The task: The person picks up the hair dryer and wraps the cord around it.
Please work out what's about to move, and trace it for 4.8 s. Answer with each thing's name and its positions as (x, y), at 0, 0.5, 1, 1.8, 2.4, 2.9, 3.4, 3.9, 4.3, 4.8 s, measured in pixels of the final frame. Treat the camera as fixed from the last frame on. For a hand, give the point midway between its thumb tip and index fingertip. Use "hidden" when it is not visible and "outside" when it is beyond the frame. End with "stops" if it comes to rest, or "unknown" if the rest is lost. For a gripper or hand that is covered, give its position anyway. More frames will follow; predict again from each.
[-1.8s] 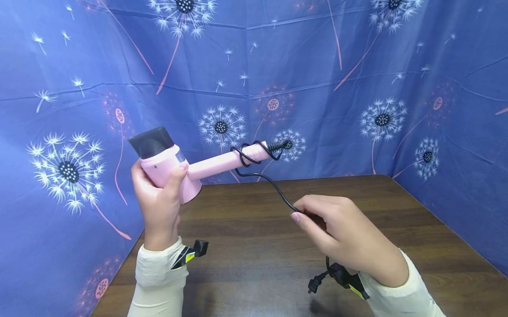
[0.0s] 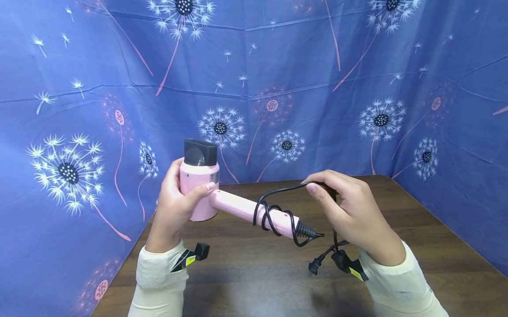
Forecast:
pink hair dryer with black cord: (226, 202) (224, 196) (222, 190) (216, 180) (213, 176) (209, 172) (204, 170) (204, 170) (209, 173) (215, 179)
left hand: (208, 172) (204, 169) (202, 167) (193, 161) (188, 159) (185, 158) (176, 158) (176, 158) (182, 159) (189, 162)
right hand: (313, 188) (299, 193) (288, 203) (276, 220) (270, 228) (270, 237) (273, 234) (280, 231) (285, 228) (290, 226)

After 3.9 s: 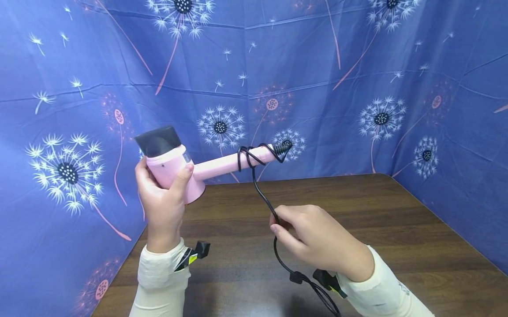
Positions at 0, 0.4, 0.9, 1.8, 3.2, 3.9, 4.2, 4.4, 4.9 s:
pink hair dryer with black cord: (204, 170) (209, 173) (214, 179) (224, 190) (232, 208) (231, 208) (229, 206) (228, 203) (224, 191)
left hand: (176, 158) (181, 159) (188, 162) (200, 166) (217, 175) (216, 174) (212, 172) (210, 171) (201, 165)
right hand: (280, 231) (285, 227) (290, 226) (293, 217) (293, 210) (286, 214) (286, 216) (284, 224) (275, 219)

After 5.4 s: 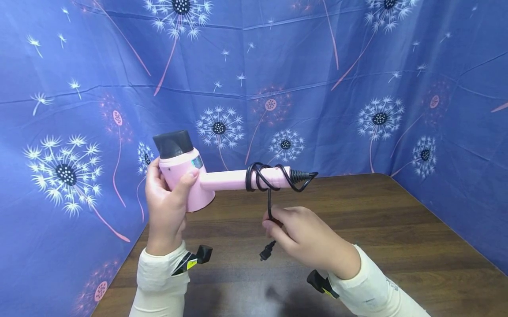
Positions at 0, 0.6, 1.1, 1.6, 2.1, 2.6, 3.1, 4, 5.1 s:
pink hair dryer with black cord: (214, 180) (206, 175) (204, 173) (208, 176) (218, 183) (226, 192) (230, 198) (231, 208) (230, 202)
left hand: (187, 161) (177, 159) (173, 160) (178, 161) (192, 164) (203, 167) (210, 169) (219, 176) (212, 173)
right hand: (271, 229) (274, 227) (274, 230) (281, 226) (281, 215) (284, 208) (291, 203) (294, 204) (286, 211)

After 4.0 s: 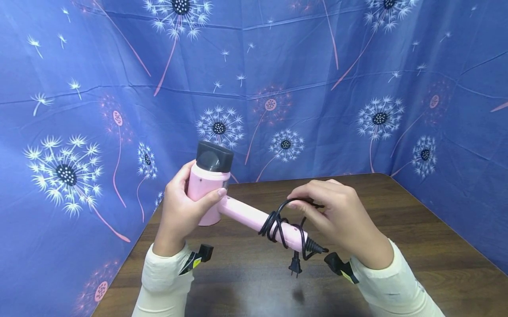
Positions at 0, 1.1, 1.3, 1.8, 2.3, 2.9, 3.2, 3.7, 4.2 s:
pink hair dryer with black cord: (231, 208) (230, 202) (228, 199) (223, 193) (211, 181) (206, 174) (205, 174) (210, 175) (217, 180)
left hand: (219, 176) (212, 173) (210, 173) (200, 167) (184, 163) (175, 161) (174, 161) (181, 161) (192, 164)
right hand: (294, 204) (286, 211) (285, 213) (277, 217) (271, 220) (271, 221) (272, 223) (277, 223) (280, 215)

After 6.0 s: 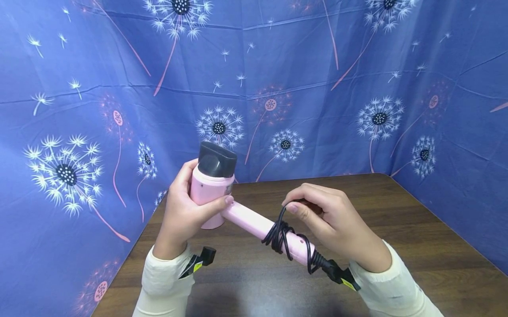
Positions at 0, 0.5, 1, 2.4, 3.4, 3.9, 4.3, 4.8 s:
pink hair dryer with black cord: (237, 213) (233, 212) (229, 204) (216, 183) (227, 186) (235, 196) (236, 198) (239, 200)
left hand: (224, 181) (220, 179) (214, 173) (191, 162) (204, 166) (216, 172) (219, 172) (223, 173)
right hand: (291, 209) (286, 211) (274, 215) (268, 226) (286, 211) (294, 198) (296, 191) (277, 199)

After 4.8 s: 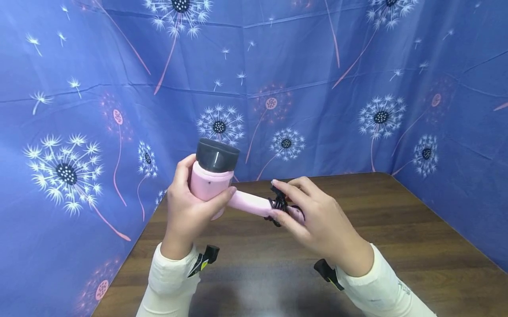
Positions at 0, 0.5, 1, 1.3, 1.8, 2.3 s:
pink hair dryer with black cord: (239, 200) (240, 202) (247, 200) (283, 186) (335, 187) hidden
left hand: (223, 173) (225, 174) (230, 173) (231, 177) (234, 180) unknown
right hand: (277, 199) (267, 207) (275, 212) (304, 202) (349, 200) unknown

